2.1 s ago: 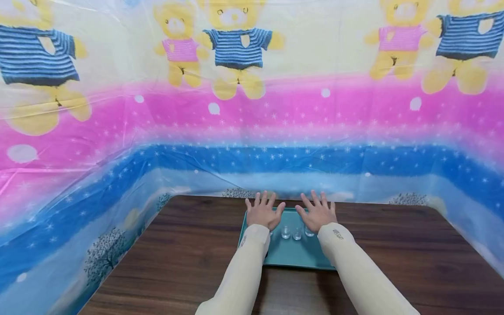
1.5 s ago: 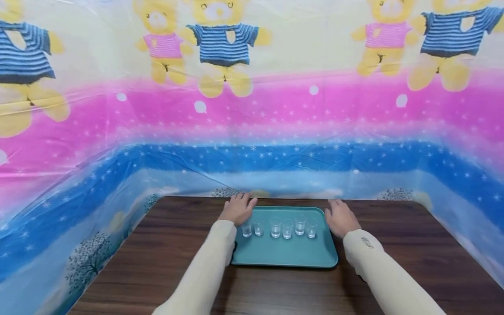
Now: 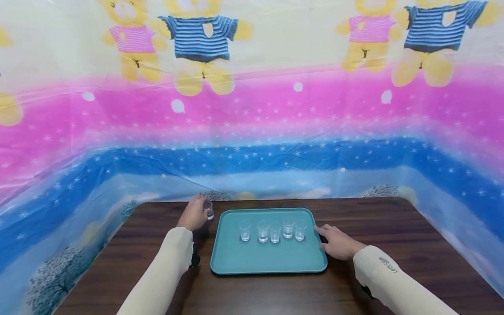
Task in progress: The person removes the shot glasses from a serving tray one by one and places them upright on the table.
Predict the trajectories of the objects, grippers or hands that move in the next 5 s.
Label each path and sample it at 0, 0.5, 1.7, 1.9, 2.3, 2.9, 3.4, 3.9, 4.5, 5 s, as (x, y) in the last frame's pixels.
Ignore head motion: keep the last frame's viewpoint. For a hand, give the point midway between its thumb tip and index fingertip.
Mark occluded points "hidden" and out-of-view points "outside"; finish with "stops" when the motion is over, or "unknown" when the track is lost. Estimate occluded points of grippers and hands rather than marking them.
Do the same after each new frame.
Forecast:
clear shot glass: (245, 233) (245, 233) (237, 224) (225, 221) (206, 222) stops
clear shot glass: (263, 233) (263, 233) (263, 233) (263, 233) (263, 233) (263, 233) (263, 233) (263, 233) (237, 226) (200, 230)
left hand: (208, 203) (213, 200) (235, 216) (224, 213) (205, 214) (204, 211) (246, 220) (258, 224) (231, 217) (197, 222)

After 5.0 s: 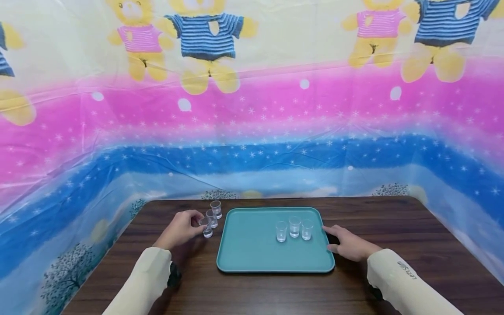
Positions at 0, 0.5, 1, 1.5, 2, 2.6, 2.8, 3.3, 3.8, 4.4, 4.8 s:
clear shot glass: (281, 232) (281, 232) (281, 232) (281, 232) (281, 232) (281, 233) (281, 233) (274, 231) (244, 227) (203, 237) (204, 237)
left hand: (203, 220) (206, 218) (229, 210) (260, 215) (276, 223) (278, 224) (278, 224) (269, 221) (241, 219) (202, 229) (202, 229)

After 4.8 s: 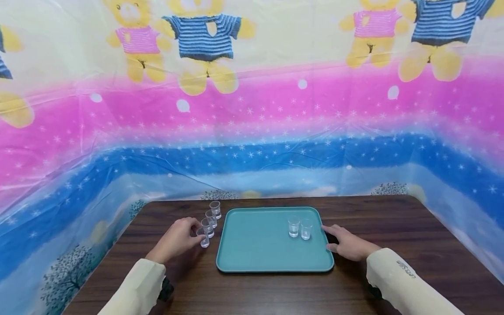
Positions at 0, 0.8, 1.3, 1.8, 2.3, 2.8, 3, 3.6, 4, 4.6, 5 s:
clear shot glass: (293, 227) (293, 227) (293, 227) (293, 227) (286, 227) (253, 221) (243, 223) (200, 246) stops
left hand: (202, 230) (237, 219) (268, 220) (289, 218) (283, 219) (251, 213) (242, 216) (200, 236) (197, 239) (206, 227) (241, 223)

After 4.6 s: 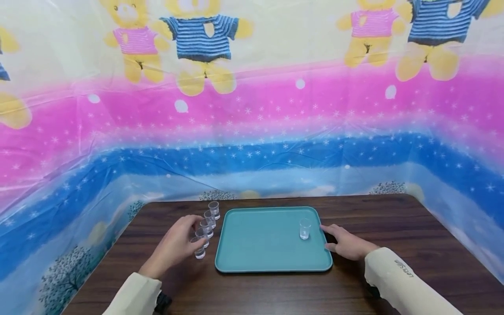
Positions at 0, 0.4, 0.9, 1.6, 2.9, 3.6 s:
clear shot glass: (304, 230) (304, 230) (304, 230) (304, 230) (251, 230) (193, 252)
left hand: (205, 227) (239, 222) (274, 222) (301, 220) (248, 221) (194, 242)

